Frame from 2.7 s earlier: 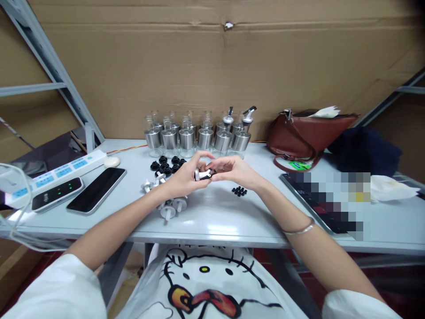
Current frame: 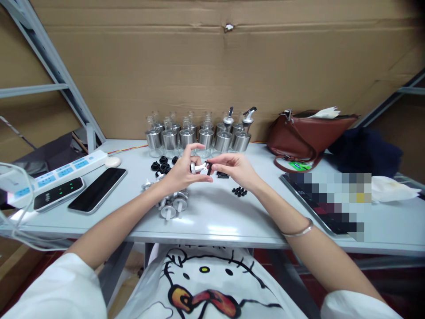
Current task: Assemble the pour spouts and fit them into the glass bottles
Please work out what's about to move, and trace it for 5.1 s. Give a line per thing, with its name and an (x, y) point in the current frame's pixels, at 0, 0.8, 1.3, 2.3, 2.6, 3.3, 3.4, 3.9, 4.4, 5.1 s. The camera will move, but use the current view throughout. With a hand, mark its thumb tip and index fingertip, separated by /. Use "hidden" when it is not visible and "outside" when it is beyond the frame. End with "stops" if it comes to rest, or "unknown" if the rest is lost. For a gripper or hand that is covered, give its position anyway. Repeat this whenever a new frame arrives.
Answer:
left hand: (217, 181)/(205, 150) (216, 187)/(209, 154) (215, 184)/(207, 152) (216, 186)/(208, 155) (216, 184)/(207, 154) (218, 188)/(211, 156) (219, 188)/(212, 156) (218, 186)/(210, 155) (218, 186)/(209, 154) (215, 185)/(212, 157)
right hand: (211, 168)/(208, 163) (209, 178)/(206, 169) (209, 174)/(208, 166) (210, 174)/(208, 165) (209, 177)/(209, 166) (210, 178)/(211, 168) (211, 178)/(211, 168) (210, 178)/(211, 169) (210, 176)/(212, 167) (210, 179)/(212, 171)

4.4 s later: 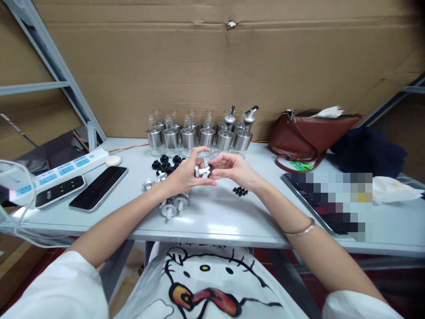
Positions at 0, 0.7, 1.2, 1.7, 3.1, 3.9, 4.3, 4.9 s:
silver pour spout: (201, 171) (202, 175) (203, 175) (204, 172) (207, 172) (215, 166) (230, 160) (217, 125)
black spout lever: (211, 169) (211, 174) (212, 173) (212, 176) (213, 175) (220, 163) (220, 142) (221, 116)
left hand: (219, 185)/(210, 153) (216, 184)/(213, 155) (210, 179)/(214, 158) (214, 183)/(213, 160) (214, 180)/(208, 171) (215, 181)/(217, 166) (215, 182)/(210, 167) (210, 171)/(211, 159)
right hand: (211, 175)/(213, 166) (211, 178)/(213, 170) (211, 181)/(208, 170) (213, 185)/(217, 173) (215, 181)/(219, 172) (221, 156)/(216, 158) (221, 150)/(226, 163) (218, 117)/(216, 125)

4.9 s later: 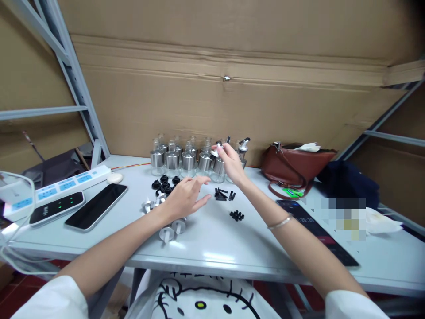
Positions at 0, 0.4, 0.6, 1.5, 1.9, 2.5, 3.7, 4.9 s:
silver pour spout: (216, 152) (210, 149) (212, 154) (218, 177) (217, 187) (216, 185) (211, 144) (211, 144)
black spout lever: (220, 144) (212, 141) (215, 145) (221, 161) (221, 174) (218, 173) (213, 138) (213, 138)
glass bottle with steel sleeve: (205, 161) (206, 166) (206, 173) (209, 209) (208, 211) (209, 210) (206, 165) (206, 165)
left hand: (209, 193)/(211, 183) (196, 182)/(199, 168) (201, 181)/(195, 164) (215, 225)/(223, 201) (215, 226)/(221, 205) (215, 225)/(225, 185) (183, 173)/(187, 159) (184, 191)/(184, 193)
right hand: (218, 145)/(215, 152) (209, 144)/(209, 146) (212, 149)/(213, 155) (222, 166)/(212, 173) (219, 182)/(210, 182) (218, 179)/(208, 183) (215, 154)/(212, 147) (226, 187)/(222, 190)

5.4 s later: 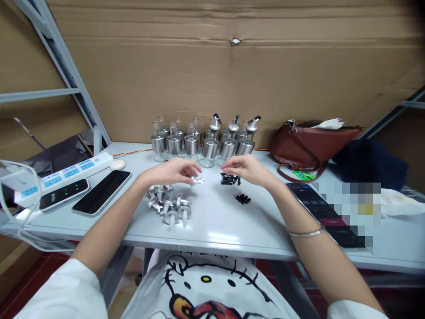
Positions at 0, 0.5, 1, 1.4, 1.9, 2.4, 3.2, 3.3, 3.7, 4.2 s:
silver pour spout: (198, 180) (211, 181) (217, 179) (216, 172) (217, 174) (219, 174) (221, 172) (221, 172) (220, 173) (216, 174)
small black spout cap: hidden hidden hidden (238, 194) (223, 187) (227, 169) (227, 169) (226, 169) (227, 170) hidden
left hand: (195, 184)/(200, 176) (209, 190)/(211, 173) (213, 192)/(218, 185) (216, 188)/(219, 177) (214, 188)/(218, 178) (214, 188)/(219, 181) (216, 188)/(224, 181) (216, 187)/(224, 181) (215, 186)/(224, 180) (206, 176)/(202, 163)
right hand: (224, 170)/(222, 172) (218, 182)/(216, 180) (221, 180)/(221, 182) (238, 195)/(237, 197) (225, 188)/(224, 190) (225, 172)/(227, 166) (228, 169)/(217, 163) (228, 169)/(215, 166) (227, 170)/(217, 169) (219, 165)/(215, 168)

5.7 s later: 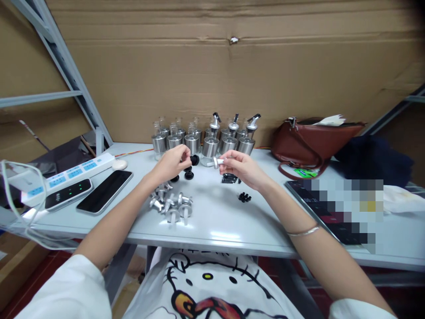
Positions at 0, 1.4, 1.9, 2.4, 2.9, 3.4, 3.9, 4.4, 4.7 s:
silver pour spout: (218, 163) (215, 169) (215, 168) (213, 169) (212, 168) (209, 162) (210, 163) (210, 165) (209, 167)
black ribbed stopper: (194, 160) (208, 169) (209, 168) (208, 169) (207, 168) (208, 167) (210, 168) (210, 169) (209, 171)
left hand: (188, 161)/(188, 160) (201, 170)/(200, 169) (202, 169)/(200, 168) (201, 170)/(199, 168) (201, 170)/(200, 170) (206, 172)/(203, 161) (209, 173)/(204, 162) (209, 175)/(206, 163) (210, 177)/(207, 164)
right hand: (221, 161)/(222, 161) (216, 171)/(224, 169) (216, 170)/(223, 168) (215, 170)/(221, 169) (212, 171)/(211, 166) (213, 171)/(212, 163) (213, 173)/(210, 165) (212, 177)/(212, 167) (213, 179)/(211, 169)

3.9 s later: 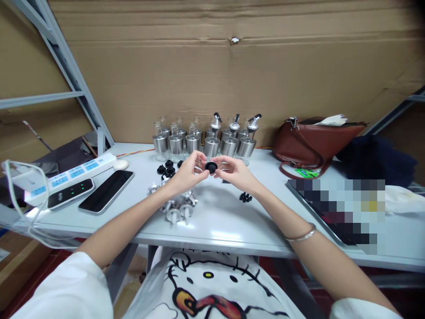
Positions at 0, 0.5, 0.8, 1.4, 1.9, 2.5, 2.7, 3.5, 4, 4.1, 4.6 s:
silver pour spout: (211, 163) (211, 164) (210, 167) (210, 168) (209, 172) (210, 166) (210, 160) (209, 155) (211, 156) stops
black ribbed stopper: (211, 167) (211, 169) (210, 171) (210, 172) (209, 176) (210, 170) (210, 164) (208, 166) (208, 168) stops
left hand: (210, 173)/(205, 162) (210, 175)/(207, 163) (211, 177)/(208, 164) (210, 179)/(211, 167) (208, 183)/(206, 170) (209, 176)/(204, 167) (208, 170)/(205, 159) (209, 170)/(214, 159) (206, 170)/(215, 162) (207, 171)/(215, 163) (208, 173)/(215, 167)
right hand: (214, 172)/(211, 164) (213, 177)/(213, 167) (214, 179)/(212, 169) (213, 180)/(210, 170) (212, 184)/(211, 177) (212, 178)/(212, 170) (212, 171)/(213, 164) (221, 162)/(216, 163) (238, 171)/(236, 174) (238, 172)/(236, 175) (237, 175)/(236, 178)

